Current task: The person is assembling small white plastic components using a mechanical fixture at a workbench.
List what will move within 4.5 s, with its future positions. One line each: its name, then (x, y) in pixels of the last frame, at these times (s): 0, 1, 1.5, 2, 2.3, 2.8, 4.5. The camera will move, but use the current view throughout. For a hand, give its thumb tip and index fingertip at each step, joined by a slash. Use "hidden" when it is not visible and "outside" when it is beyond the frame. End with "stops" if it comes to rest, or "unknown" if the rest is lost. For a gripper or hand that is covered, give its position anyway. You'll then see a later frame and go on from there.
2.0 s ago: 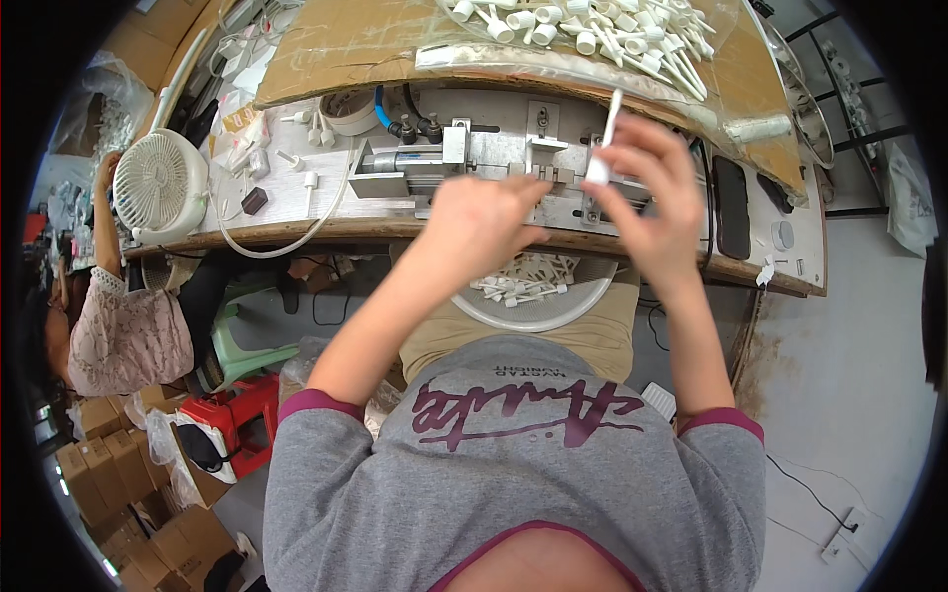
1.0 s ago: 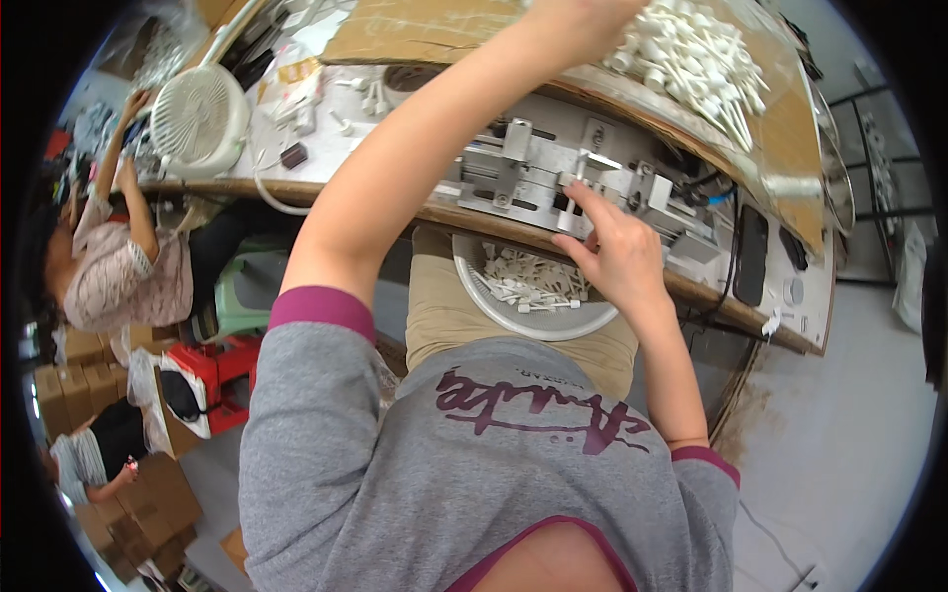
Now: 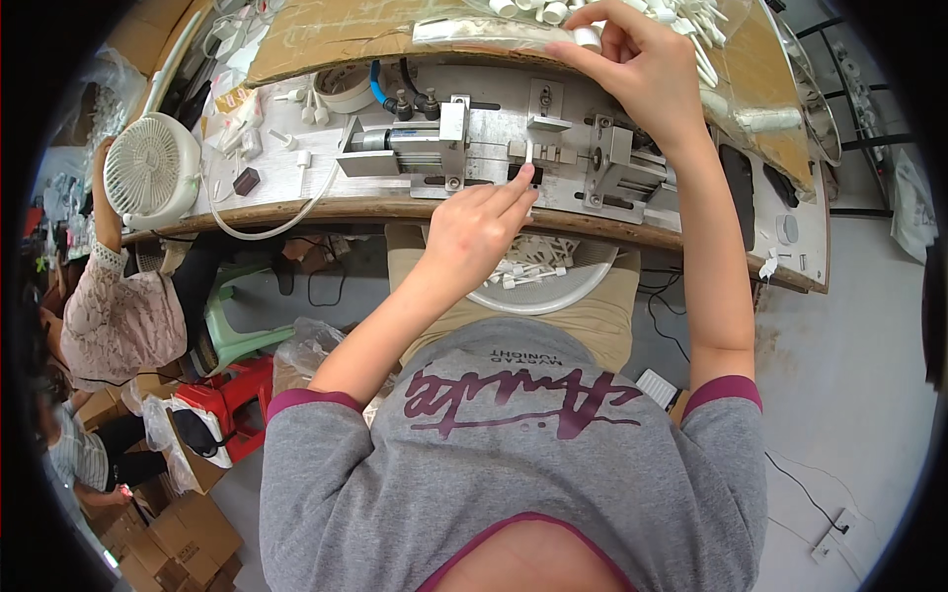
white plastic stem with cap: (587, 37) (529, 146) (526, 175) hidden hidden hidden hidden
white plastic stem with cap: hidden hidden hidden (609, 68) (533, 182) (532, 144) hidden
white plastic stem with cap: hidden hidden hidden hidden (516, 55) (485, 123) hidden
left hand: (523, 218)/(530, 195) (602, 8)/outside outside (623, 36)/(612, 41) (512, 59)/(536, 66) (503, 156)/(495, 86) (634, 32)/(632, 31)
right hand: (570, 42)/(585, 32) (539, 208)/(535, 192) (531, 203)/(538, 177) (596, 101)/(614, 70) (525, 218)/(533, 198) (529, 201)/(533, 191) (535, 205)/(537, 185)

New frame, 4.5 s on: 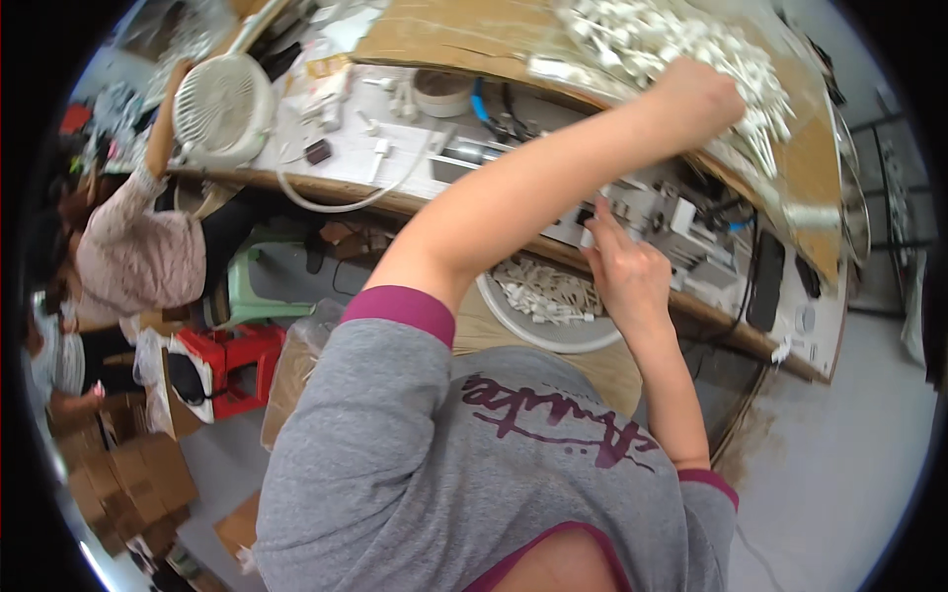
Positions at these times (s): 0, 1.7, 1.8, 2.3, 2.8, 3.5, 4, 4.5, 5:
white plastic stem with cap: hidden hidden hidden hidden hidden (675, 173) (633, 237) (595, 213) (597, 209)
left hand: (711, 112)/(709, 110) (604, 244)/(598, 233) (610, 240)/(604, 230) (615, 240)/(612, 234) (611, 251)/(604, 245) (626, 244)/(621, 213) (615, 106)/(598, 78) (658, 48)/(673, 22) (674, 49)/(672, 31)
right hand: (590, 251)/(597, 233) (714, 113)/(715, 95) (716, 110)/(716, 94) (753, 105)/(747, 87) (710, 138)/(715, 117) (670, 201)/(679, 177) (622, 248)/(632, 224) (591, 257)/(593, 242) (587, 250)/(599, 233)

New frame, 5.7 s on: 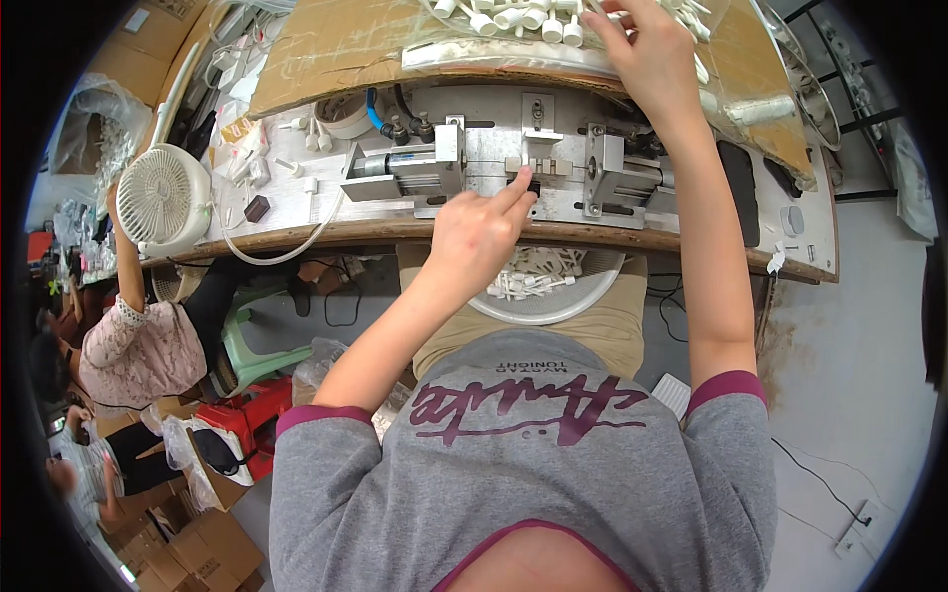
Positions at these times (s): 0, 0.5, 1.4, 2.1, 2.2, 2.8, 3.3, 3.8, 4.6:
white plastic stem with cap: (526, 161) (526, 187) hidden hidden hidden hidden hidden hidden hidden
white plastic stem with cap: (592, 13) (568, 146) (523, 211) hidden hidden hidden hidden hidden hidden
white plastic stem with cap: hidden hidden (533, 147) (526, 166) (528, 188) hidden hidden hidden hidden
white plastic stem with cap: hidden hidden hidden (585, 87) (587, 147) (534, 188) (523, 183) (530, 188) hidden
white plastic stem with cap: hidden hidden hidden hidden hidden hidden (520, 29) (515, 181) (523, 193)
white plastic stem with cap: hidden hidden hidden hidden hidden hidden hidden (596, 35) (567, 152)
left hand: (519, 223)/(525, 199) (536, 125)/(531, 100) (524, 189)/(531, 160) (535, 223)/(536, 187) (534, 152)/(530, 115) (529, 23)/(528, 9) (534, 45)/(513, 27) (510, 227)/(515, 200) (517, 152)/(513, 125)
right hand: (601, 19)/(600, 6) (571, 186)/(577, 159) (597, 27)/(599, 10) (590, 127)/(600, 100) (565, 192)/(586, 167) (523, 230)/(533, 210) (523, 221)/(525, 184) (583, 51)/(599, 26) (568, 188)/(570, 161)

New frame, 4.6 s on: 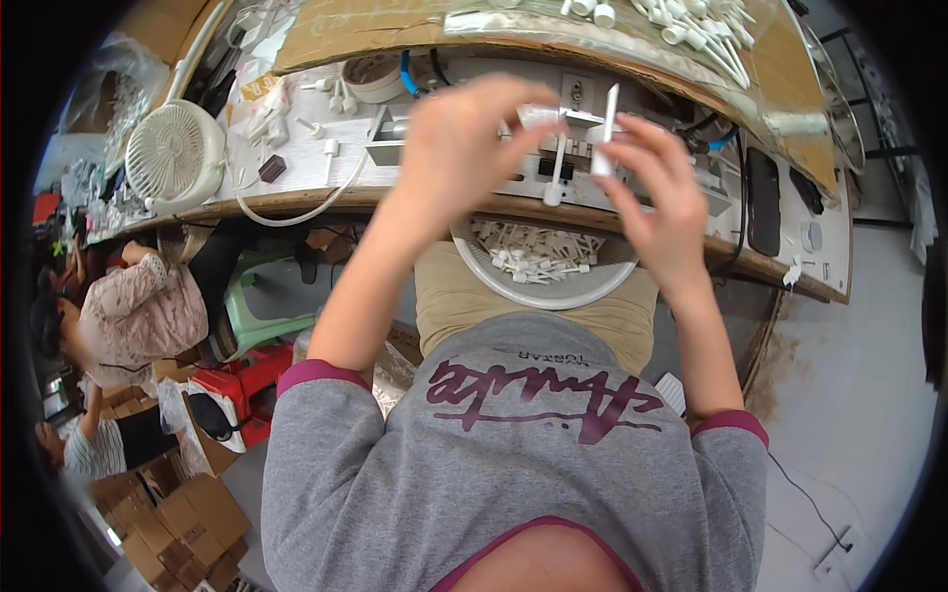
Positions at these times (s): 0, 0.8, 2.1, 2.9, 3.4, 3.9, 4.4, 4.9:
white plastic stem with cap: (606, 136) (561, 152) hidden hidden hidden hidden hidden hidden
white plastic stem with cap: hidden hidden (530, 84) (564, 136) (561, 178) hidden hidden hidden
white plastic stem with cap: hidden hidden hidden outside (618, 115) (564, 150) (560, 137) hidden
left hand: (555, 131)/(553, 103) outside (537, 124)/(544, 79) (555, 199)/(561, 178) (617, 63)/(616, 30) (647, 31)/(647, 19) (672, 81)/(665, 62) (613, 117)/(607, 109)
right hand: (603, 173)/(609, 146) (546, 183)/(557, 158) (564, 196)/(562, 185) outside (611, 149)/(623, 123) (570, 205)/(572, 187) (562, 196)/(565, 181) (527, 289)/(523, 240)

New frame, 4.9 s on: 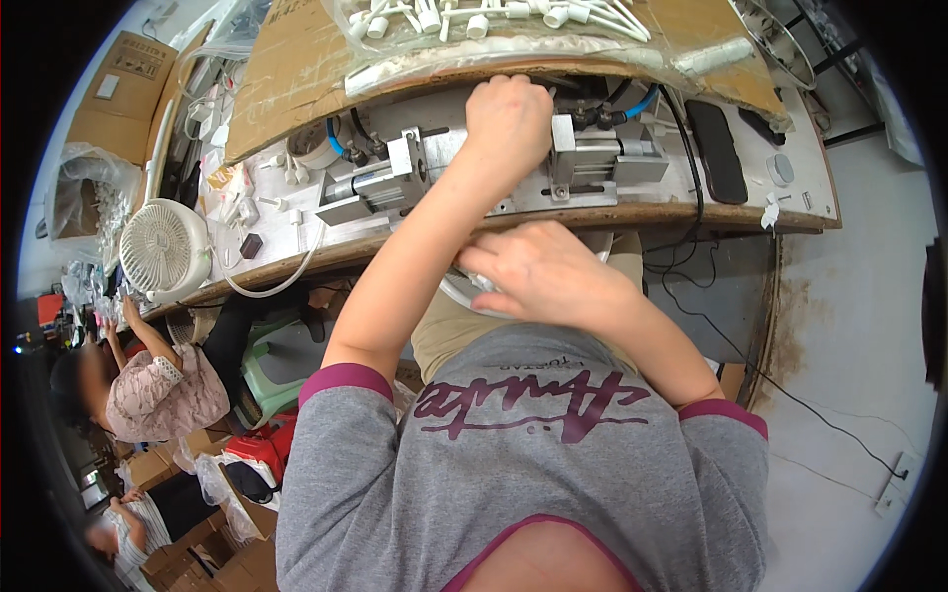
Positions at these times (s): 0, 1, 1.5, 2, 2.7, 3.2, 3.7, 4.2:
white plastic stem with cap: (530, 112) (523, 108) (510, 115) (490, 168) (484, 180) (486, 174) hidden hidden
white plastic stem with cap: hidden hidden hidden hidden (452, 54) (468, 191) (481, 155) (467, 232)
white plastic stem with cap: hidden hidden hidden hidden hidden hidden (521, 7) (512, 58)
left hand: (531, 119)/(524, 113) (512, 96)/(515, 80) (455, 64)/(457, 40) (518, 26)/(492, 15) (483, 88)/(486, 49) (473, 228)/(478, 202) (492, 216)/(493, 192) (505, 144)/(485, 93)
right hand: (486, 304)/(470, 260) (532, 21)/(535, 10) (515, 160)/(511, 112) (494, 221)/(497, 201) (488, 220)/(492, 194) (569, 1)/outside (510, 28)/(542, 8) (528, 60)/(505, 33)

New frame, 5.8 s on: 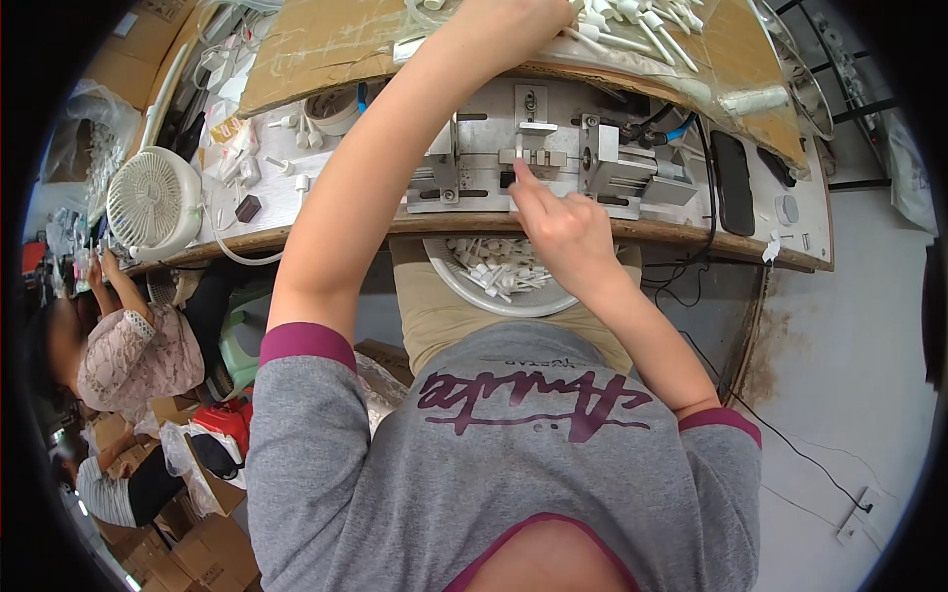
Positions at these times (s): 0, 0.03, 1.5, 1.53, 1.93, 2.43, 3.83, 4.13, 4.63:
white plastic stem with cap: hidden hidden (666, 9) (664, 11) (586, 94) (591, 104) (605, 113) (607, 120) (578, 132)
white plastic stem with cap: hidden hidden hidden hidden (521, 95) (507, 110) (539, 132) (547, 137) (521, 147)
left hand: (551, 22)/(558, 15) (556, 22)/(560, 15) (552, 198)/(543, 168) (566, 194)/(555, 152) (538, 130)/(521, 102) (514, 137)/(497, 109) (549, 197)/(536, 190) (557, 207)/(547, 199) (523, 213)/(520, 198)
right hand: (526, 214)/(528, 197) (523, 211)/(526, 194) (636, 17)/outside (643, 19)/(632, 1) (558, 115)/(538, 90) (560, 121)/(543, 95) (616, 140)/(612, 118) (615, 155)/(616, 123) (576, 175)/(582, 145)

